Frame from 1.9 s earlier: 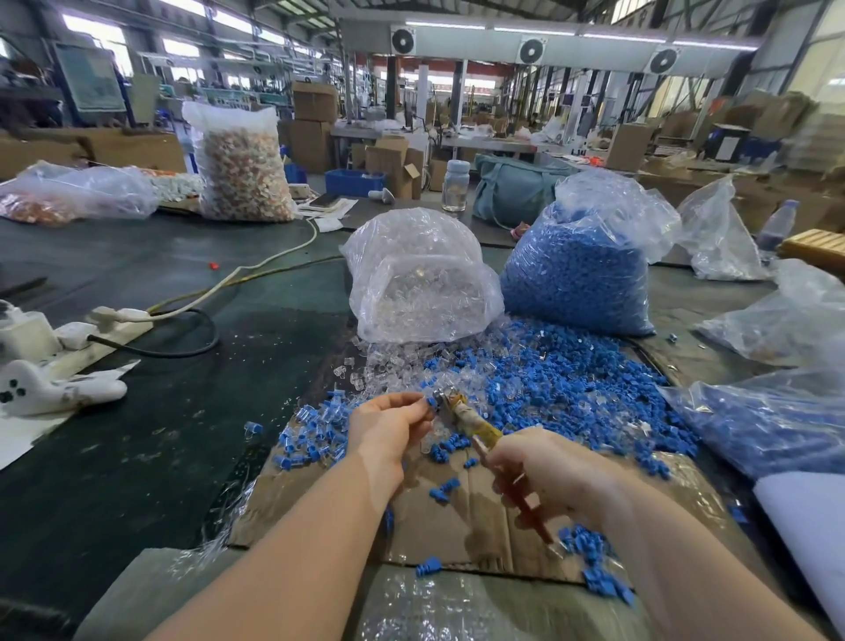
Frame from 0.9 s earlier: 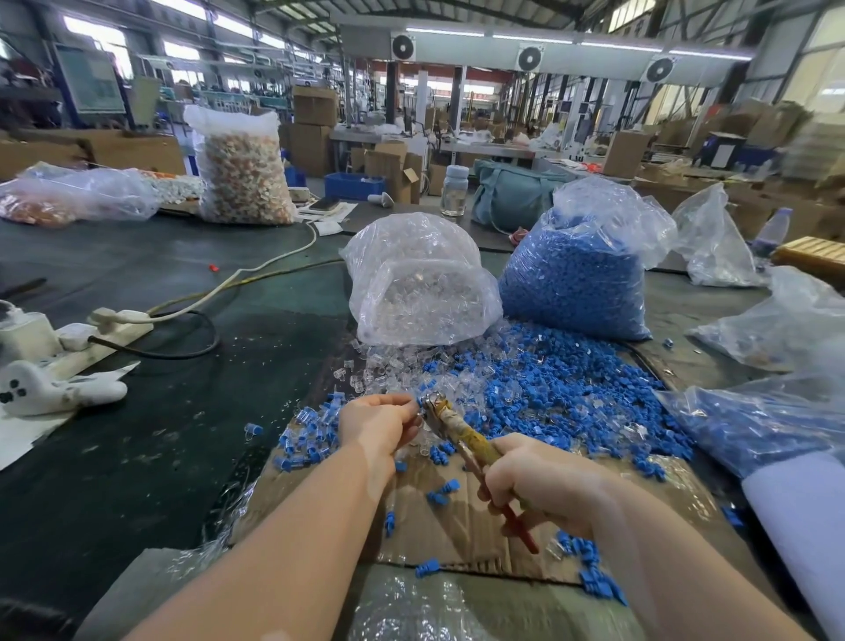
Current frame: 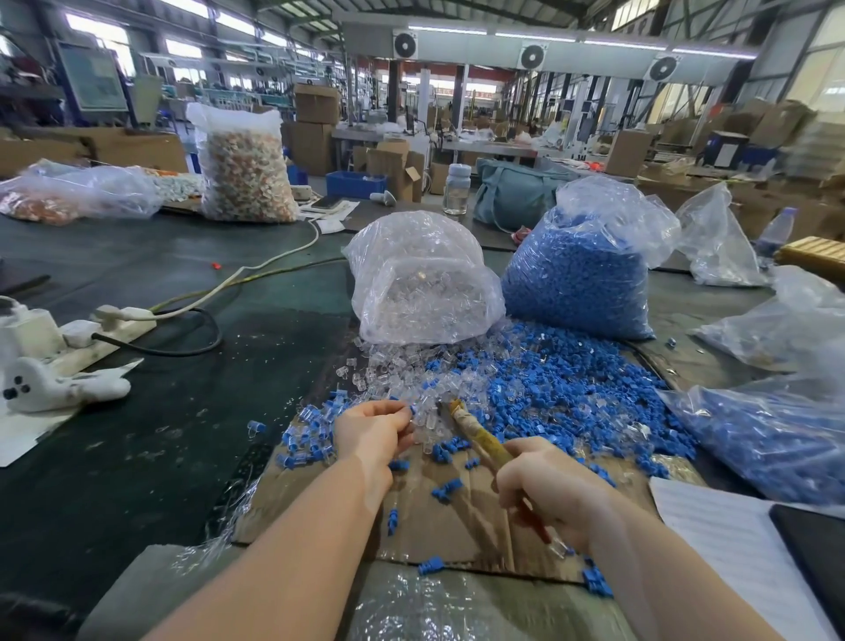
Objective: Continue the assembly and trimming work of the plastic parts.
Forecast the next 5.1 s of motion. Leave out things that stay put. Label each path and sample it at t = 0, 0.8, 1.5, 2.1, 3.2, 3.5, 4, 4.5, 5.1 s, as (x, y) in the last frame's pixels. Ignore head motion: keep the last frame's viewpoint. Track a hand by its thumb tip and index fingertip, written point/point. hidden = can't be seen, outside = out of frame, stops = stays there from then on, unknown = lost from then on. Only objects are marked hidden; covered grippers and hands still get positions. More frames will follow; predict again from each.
pliers with yellow and red handles: (490, 445) (577, 444) (588, 452) stops
left hand: (405, 417)/(404, 408) (393, 421)/(375, 392) (382, 422)/(381, 409) (419, 419)/(434, 397) (444, 441)/(444, 435) (444, 439)/(442, 437) (439, 449)/(442, 445) (450, 465)/(449, 459) (444, 466)/(451, 461)
right hand: (501, 507)/(485, 470) (555, 448)/(602, 426) (499, 448)/(505, 418) (478, 494)/(472, 483) (452, 486)/(461, 483) (458, 483)/(466, 481) (465, 494)/(463, 471) (466, 468)/(473, 476) (467, 469)/(472, 479)

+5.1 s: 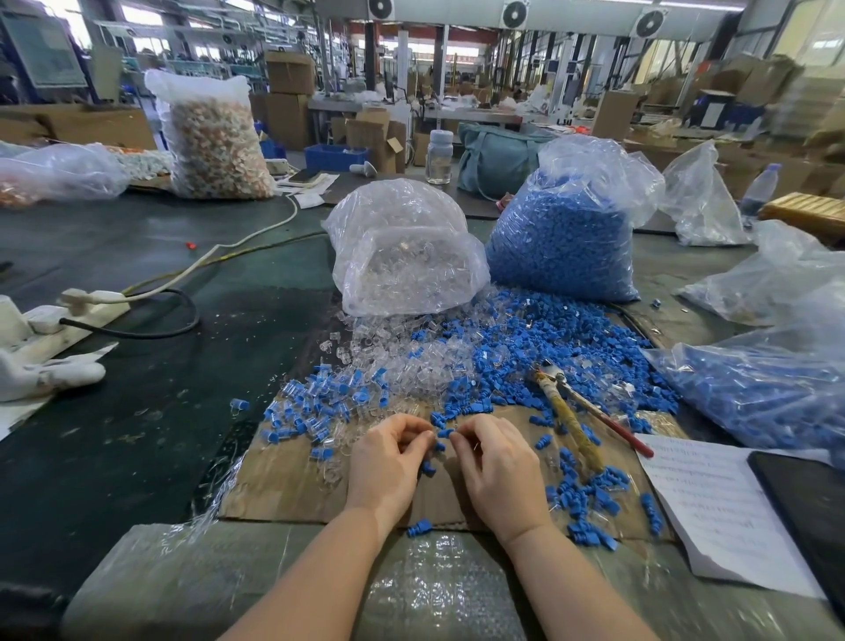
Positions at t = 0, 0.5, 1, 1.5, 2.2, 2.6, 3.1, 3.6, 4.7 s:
pliers with yellow and red handles: (574, 414) (574, 414) (574, 414) (574, 414) (571, 410) (571, 413) (539, 381) (465, 405) (452, 407)
small blue and clear plastic part: (444, 432) (442, 440) (439, 437) (439, 439) (438, 419) (441, 396) (427, 376) (412, 372) (398, 368)
left hand: (431, 432)/(437, 426) (437, 442)/(447, 439) (431, 434)/(439, 428) (432, 432)/(440, 429) (435, 415)/(436, 414) (439, 393)/(441, 391) (422, 381)/(423, 379) (407, 377)/(405, 376) (392, 371)/(396, 372)
right hand: (453, 434)/(459, 443) (445, 447)/(456, 453) (444, 446)/(450, 439) (431, 454)/(440, 433) (546, 393)/(571, 380) (564, 431)/(591, 415) (542, 411)/(538, 412) (477, 443)/(464, 431) (480, 454)/(454, 436)

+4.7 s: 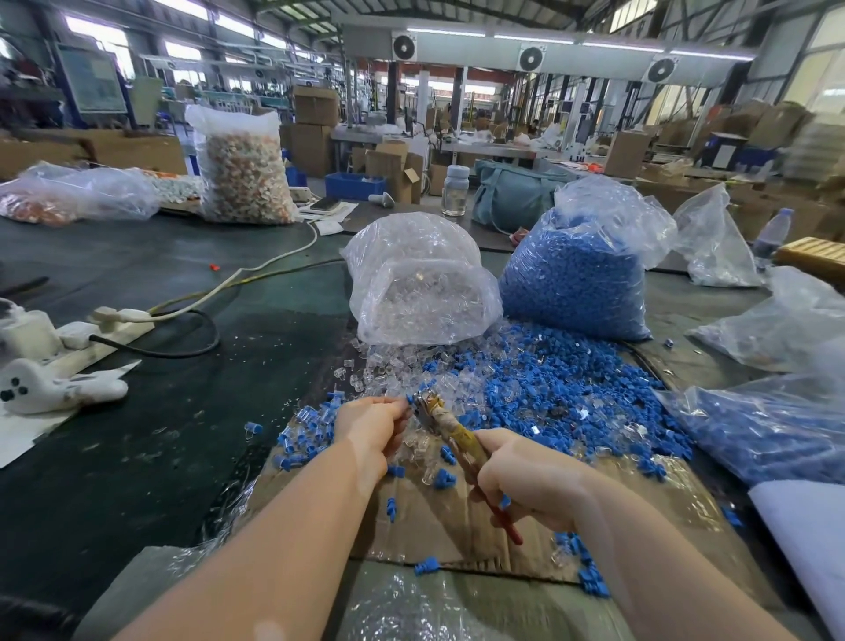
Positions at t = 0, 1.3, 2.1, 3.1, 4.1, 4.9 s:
pliers with yellow and red handles: (465, 444) (499, 430) (578, 455) (586, 463) stops
left hand: (405, 403)/(409, 404) (371, 415)/(372, 405) (425, 453)/(426, 429) (433, 457)/(432, 433) (433, 464)/(441, 454) (433, 470)/(441, 467)
right hand: (491, 493)/(465, 473) (509, 482)/(492, 419) (550, 448)/(570, 417) (460, 423)/(440, 399) (455, 491)/(454, 484) (450, 477)/(459, 488)

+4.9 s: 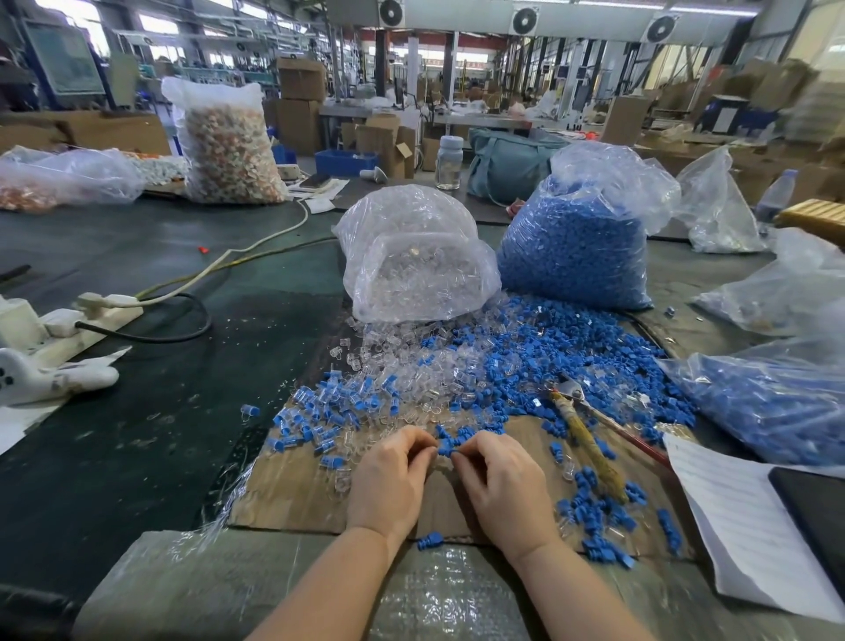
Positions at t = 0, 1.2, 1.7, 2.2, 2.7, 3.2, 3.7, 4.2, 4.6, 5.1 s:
pliers with yellow and red handles: (590, 435) (590, 435) (581, 425) (556, 414) (479, 435) (479, 443) (476, 446) (481, 449) (556, 423) (586, 428)
small blue and clear plastic part: (444, 449) (444, 452) (443, 456) (436, 431) (427, 403) (424, 402) (427, 399) (424, 407) hidden hidden
left hand: (435, 446)/(442, 442) (443, 452)/(447, 451) (444, 453)/(446, 452) (433, 428)/(432, 425) (425, 406)/(424, 405) (419, 397)/(421, 401) (418, 406)/(421, 403) (413, 408)/(417, 404) (346, 396)/(332, 377) (420, 425)/(421, 396)
right hand: (452, 452)/(461, 462) (438, 469)/(445, 457) (571, 420)/(617, 402) (548, 422)/(578, 415) (488, 473)/(486, 473) (503, 501)/(486, 478) (505, 505)/(484, 484) (492, 511)/(472, 474) (535, 437)/(569, 410) (561, 426)/(607, 414)

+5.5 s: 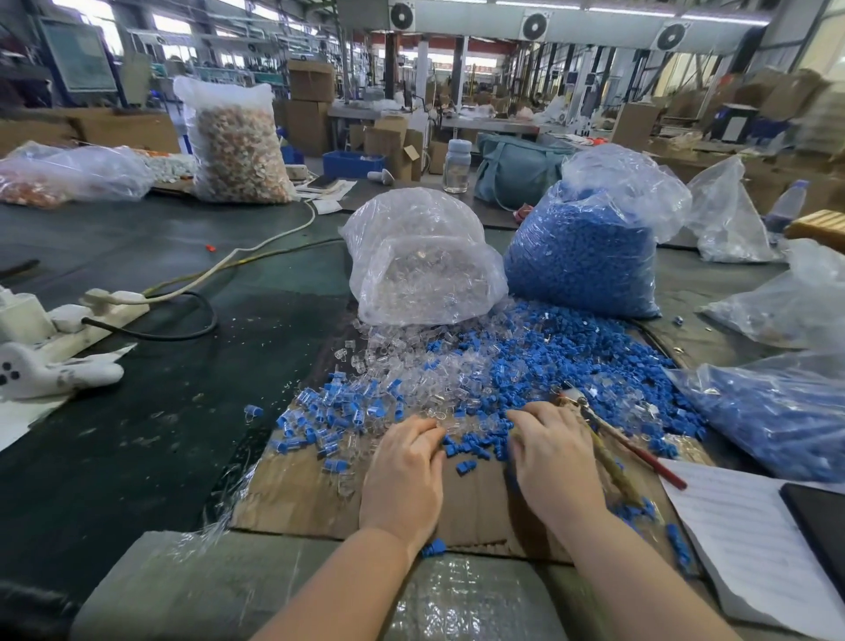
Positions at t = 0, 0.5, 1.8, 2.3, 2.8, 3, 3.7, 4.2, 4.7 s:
left hand: (442, 439)/(442, 406) (447, 442)/(450, 411) (461, 421)/(481, 398) (466, 425)/(473, 401) (477, 430)/(477, 424) (457, 434)/(483, 398) (464, 446)/(470, 447) (457, 431)/(468, 433) (459, 441)/(469, 440)
right hand: (510, 427)/(504, 401) (487, 432)/(478, 417) (487, 466)/(484, 454) (489, 453)/(485, 451) (488, 450)/(491, 456) (491, 450)/(491, 452) (487, 450)/(485, 449) (489, 447)/(485, 451) (479, 444)/(480, 452)

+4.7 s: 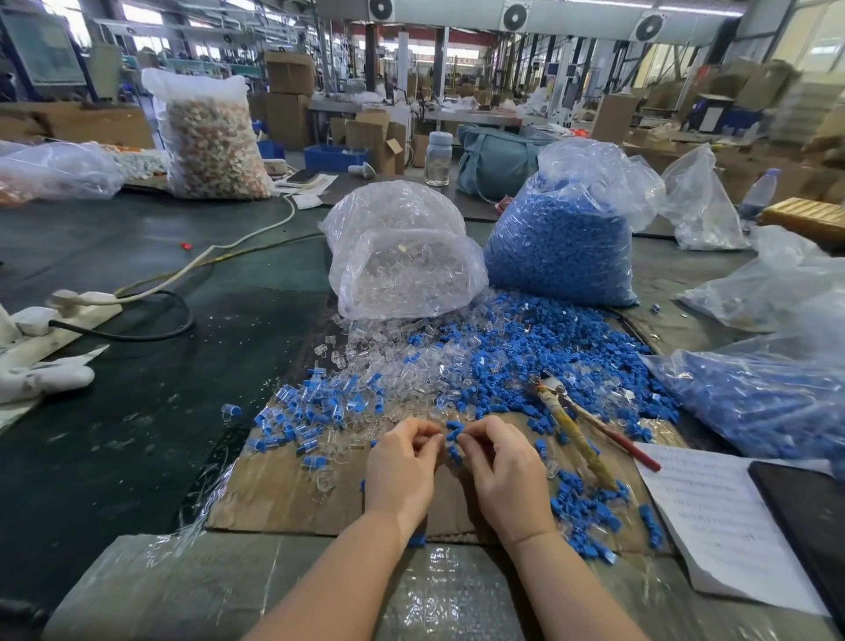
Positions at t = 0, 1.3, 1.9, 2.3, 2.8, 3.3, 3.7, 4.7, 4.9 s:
pliers with yellow and red handles: (577, 424) (577, 424) (577, 424) (577, 424) (577, 424) (573, 425) (550, 403) (450, 428) (450, 434)
small blue and clear plastic part: (453, 436) (443, 445) (443, 445) (444, 446) (441, 443) (440, 426) (430, 407) (400, 389) (403, 390)
left hand: (439, 432)/(449, 431) (434, 435)/(444, 435) (438, 437)/(443, 439) (437, 437)/(440, 440) (435, 438)/(437, 436) (432, 423)/(439, 421) (427, 403)/(431, 402) (397, 385)/(399, 385) (397, 384)/(400, 385)
right hand: (459, 435)/(460, 442) (438, 456)/(438, 434) (434, 455)/(438, 440) (434, 456)/(441, 443) (465, 440)/(474, 417) (554, 431)/(597, 423) (546, 426)/(561, 420) (463, 487)/(440, 462) (469, 495)/(433, 464)

